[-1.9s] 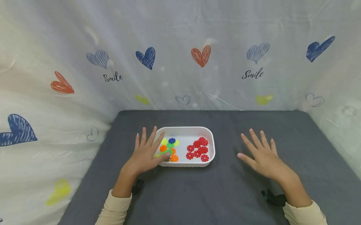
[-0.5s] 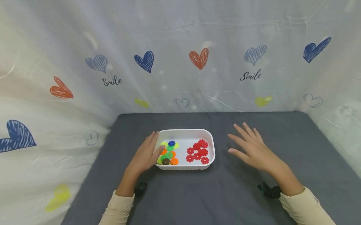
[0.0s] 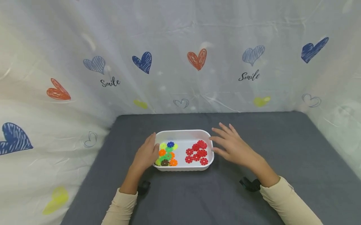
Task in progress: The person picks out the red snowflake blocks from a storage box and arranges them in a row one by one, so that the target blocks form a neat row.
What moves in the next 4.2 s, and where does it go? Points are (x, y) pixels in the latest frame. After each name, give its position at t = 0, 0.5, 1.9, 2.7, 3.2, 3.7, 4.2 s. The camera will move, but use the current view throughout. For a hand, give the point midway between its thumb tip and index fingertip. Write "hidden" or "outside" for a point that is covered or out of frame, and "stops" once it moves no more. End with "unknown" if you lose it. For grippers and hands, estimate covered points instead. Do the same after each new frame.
red snowflake block: (189, 159) (189, 159) (189, 161) (186, 159) (188, 155) (192, 151) (201, 144)
right hand: (211, 146) (200, 150) (187, 163) (184, 157) (187, 154) (194, 149) (202, 141)

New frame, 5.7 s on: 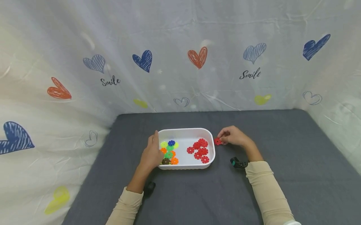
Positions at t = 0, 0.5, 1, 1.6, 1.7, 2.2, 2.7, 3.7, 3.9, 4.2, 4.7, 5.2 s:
right hand: (219, 139) (221, 135) (207, 134) (193, 159) (193, 159) (193, 152) (193, 151) (190, 150) (190, 149) (190, 148) stops

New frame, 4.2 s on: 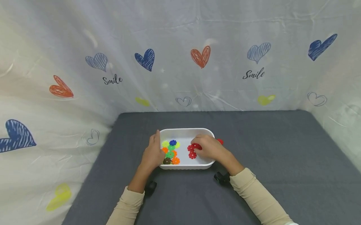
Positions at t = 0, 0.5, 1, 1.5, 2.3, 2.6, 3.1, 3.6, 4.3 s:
red snowflake block: (197, 146) (197, 145) (196, 143) (201, 140) (216, 132) (222, 136) (226, 139) (226, 138) hidden
right hand: (191, 148) (192, 147) (193, 146) (199, 142) (214, 134) (220, 137) (225, 142) (224, 141) (212, 134)

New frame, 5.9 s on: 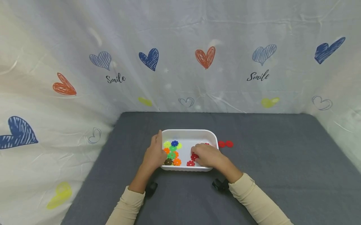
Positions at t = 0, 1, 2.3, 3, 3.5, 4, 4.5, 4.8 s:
red snowflake block: (195, 157) (198, 155) (216, 138) (236, 138) (238, 143) stops
right hand: (194, 159) (196, 153) (217, 137) (237, 136) (239, 140) (237, 140) (224, 138) (204, 147)

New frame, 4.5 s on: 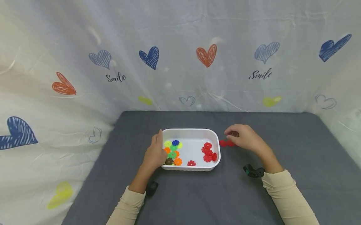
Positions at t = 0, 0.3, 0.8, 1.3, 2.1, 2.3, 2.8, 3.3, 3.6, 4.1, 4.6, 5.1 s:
red snowflake block: (192, 163) (192, 163) (192, 163) (190, 163) (189, 159) (190, 156) (193, 153) (202, 149) (205, 147) (214, 143) (229, 141) (245, 143)
right hand: (225, 138) (205, 146) (191, 164) (189, 165) (188, 158) (189, 155) (193, 151) (201, 147) (205, 144) (215, 141) (230, 138) (246, 141)

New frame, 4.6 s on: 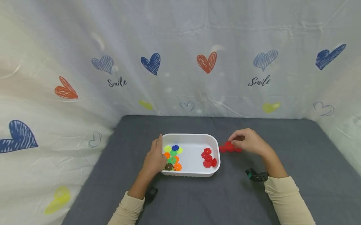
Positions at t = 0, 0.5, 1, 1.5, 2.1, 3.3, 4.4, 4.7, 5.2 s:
red snowflake block: (229, 146) (245, 148) (247, 149) (246, 149) hidden (247, 150) (247, 150) hidden hidden
red snowflake block: (214, 162) (214, 162) (214, 162) (214, 162) (214, 162) hidden (212, 149) (216, 149) (223, 146)
right hand: (230, 143) (246, 146) (248, 147) (247, 146) (232, 145) (208, 160) (212, 148) (216, 148) (224, 145)

